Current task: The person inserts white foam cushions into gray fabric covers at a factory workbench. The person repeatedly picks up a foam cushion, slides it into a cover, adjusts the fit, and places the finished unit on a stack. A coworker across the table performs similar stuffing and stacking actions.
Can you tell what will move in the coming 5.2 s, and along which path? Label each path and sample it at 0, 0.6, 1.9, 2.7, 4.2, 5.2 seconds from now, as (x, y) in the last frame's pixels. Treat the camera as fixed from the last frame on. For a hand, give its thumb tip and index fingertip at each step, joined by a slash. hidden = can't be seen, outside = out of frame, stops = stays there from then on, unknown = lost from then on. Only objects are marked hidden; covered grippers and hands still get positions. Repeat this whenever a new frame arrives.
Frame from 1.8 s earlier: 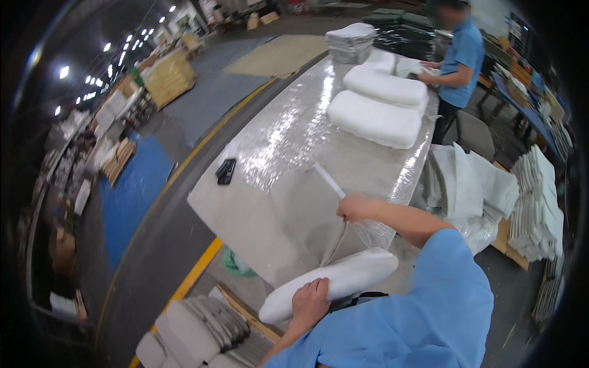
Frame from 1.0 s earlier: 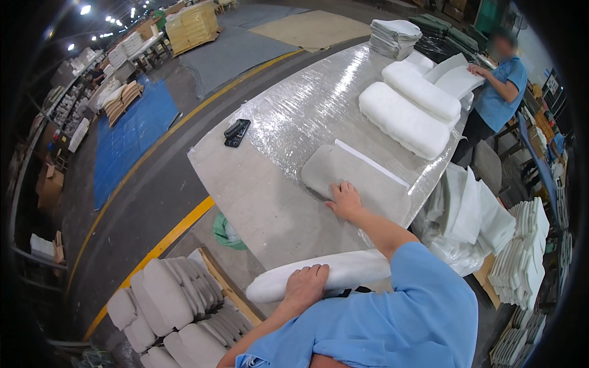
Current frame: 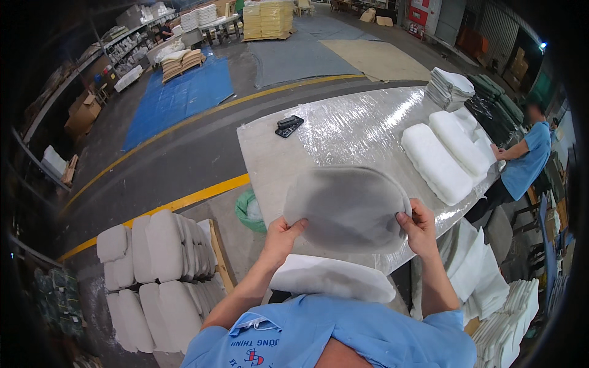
gray fabric cushion cover: (347, 210) (349, 235) (353, 268) (359, 254) (326, 265) (299, 261)
left hand: (306, 222)/(308, 216) (300, 243)/(310, 225) (292, 267)/(316, 259) (293, 250)/(306, 256) (272, 263)/(282, 261) (256, 263)/(257, 256)
right hand: (397, 214)/(396, 208) (393, 228)/(393, 217) (427, 259)/(431, 252) (319, 240)/(314, 246) (311, 264)/(305, 258) (371, 269)/(352, 256)

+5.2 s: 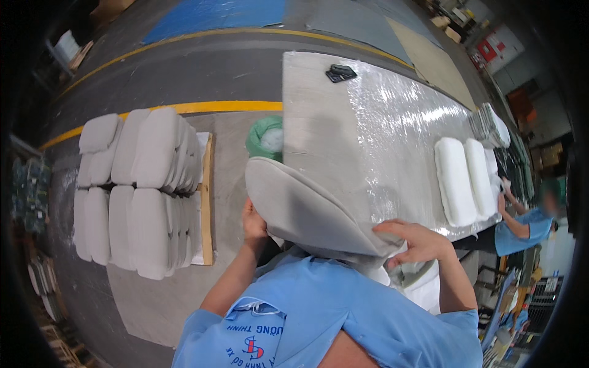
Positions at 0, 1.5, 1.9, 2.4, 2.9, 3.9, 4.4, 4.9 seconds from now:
gray fabric cushion cover: (315, 213) (331, 213) (321, 218) (329, 209) (326, 213) (346, 256) (338, 270) (349, 252)
left hand: (259, 197)/(263, 190) (263, 183)/(269, 179) (262, 210)/(268, 192) (274, 193)/(285, 179) (278, 172)/(290, 164) (376, 273)/(382, 277) (341, 274)/(347, 287) (365, 266)/(367, 277)
right hand: (390, 252)/(377, 232) (380, 270)/(397, 248) (367, 273)/(389, 252) (369, 275)/(389, 263) (357, 278)/(381, 267) (346, 280)/(348, 261) (345, 290)/(347, 283) (349, 285)/(352, 293)

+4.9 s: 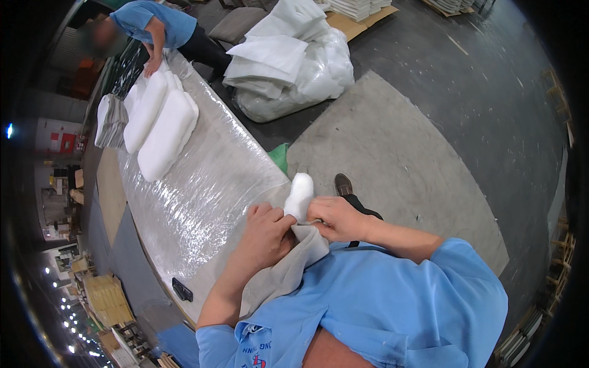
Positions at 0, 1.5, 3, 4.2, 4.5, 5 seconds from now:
gray fabric cushion cover: (281, 269) (281, 265) (268, 264) (279, 223) (278, 218) (274, 214)
white foam cushion: (298, 197) (298, 197) (298, 197) (299, 177) hidden hidden
left hand: (283, 233)/(291, 222) (298, 217)/(299, 225) (299, 220)/(292, 217) (303, 185)/(305, 179) (301, 180)/(301, 177) (300, 175)/(301, 179)
right hand: (312, 228)/(317, 221) (310, 225)/(314, 231) (309, 223)/(310, 230) (310, 184)/(305, 187) (307, 180)/(309, 185) (305, 181)/(309, 191)

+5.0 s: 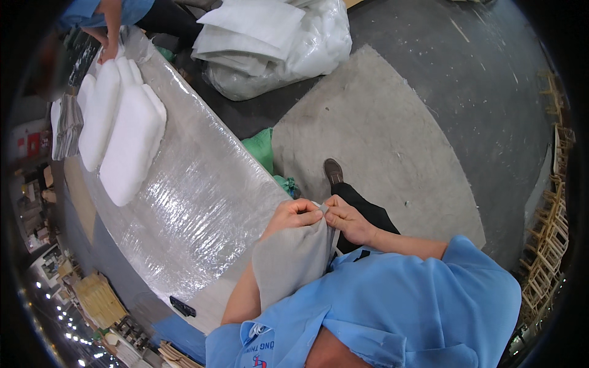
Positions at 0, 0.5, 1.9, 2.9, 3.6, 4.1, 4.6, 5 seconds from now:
gray fabric cushion cover: (293, 259) (301, 255) (306, 290) (247, 277) (298, 262) (320, 264) (347, 258) (325, 264)
left hand: (320, 214)/(320, 217) (318, 210)/(319, 212) (291, 286)/(293, 291) (210, 268)/(221, 264) (286, 250)/(283, 246) (301, 239)/(311, 240) (309, 230)/(309, 240) (297, 228)/(297, 236)
right hand: (325, 218)/(326, 225) (323, 215)/(327, 226) (333, 274)/(286, 279) (295, 303)/(272, 262) (312, 222)/(311, 214) (335, 201)/(322, 208) (345, 204)/(332, 213) (331, 221)/(319, 229)

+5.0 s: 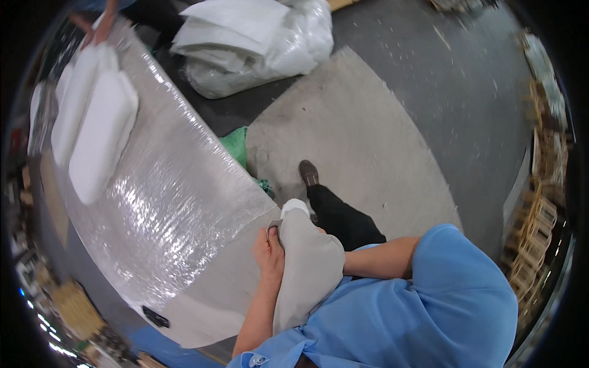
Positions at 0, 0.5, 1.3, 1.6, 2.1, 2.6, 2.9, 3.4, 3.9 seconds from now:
gray fabric cushion cover: (306, 267) (301, 273) (291, 274) (291, 273) (310, 269) (307, 266) (307, 267) (309, 261) (307, 251)
left hand: (274, 226)/(274, 236) (269, 234)/(269, 238) (266, 224)/(268, 237) (263, 223)/(266, 235) (282, 212)/(281, 223) (280, 212)/(278, 219) (285, 215)/(283, 220) (295, 203)/(290, 212) (290, 198)/(283, 200)
right hand: (310, 220)/(297, 229) (310, 208)/(306, 208) (302, 240)/(297, 240) (305, 247)/(301, 244) (316, 270)/(312, 262) (311, 213)/(308, 210) (303, 205)/(301, 204) (302, 199)/(306, 204) (292, 197)/(298, 201)

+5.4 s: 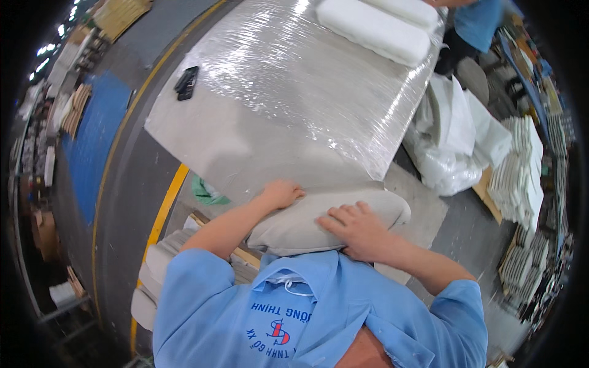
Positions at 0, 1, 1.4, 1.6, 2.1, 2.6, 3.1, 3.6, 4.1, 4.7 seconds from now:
gray fabric cushion cover: (322, 221) (306, 189) (308, 204) (313, 204) (327, 200) (331, 198) (328, 202) (327, 201) (332, 202) (341, 203)
white foam cushion: hidden (370, 133) (364, 174) (365, 183) hidden hidden hidden hidden hidden hidden
left hand: (301, 190)/(294, 191) (322, 157)/(324, 161) (327, 189)/(327, 191) (332, 192)/(330, 194) (402, 203)/(383, 204) (369, 208)/(366, 203) (362, 211)/(362, 205) (361, 210)/(358, 205) (367, 208)/(361, 204) (374, 206)/(369, 205)
right hand: (347, 242)/(329, 216) (358, 184)/(365, 175) (355, 206)/(359, 203) (354, 210)/(356, 212) (354, 212)/(353, 212) (357, 208)/(352, 208) (356, 208)/(351, 209) (355, 210)/(349, 207) (359, 209)/(354, 210) (365, 208)/(362, 207)

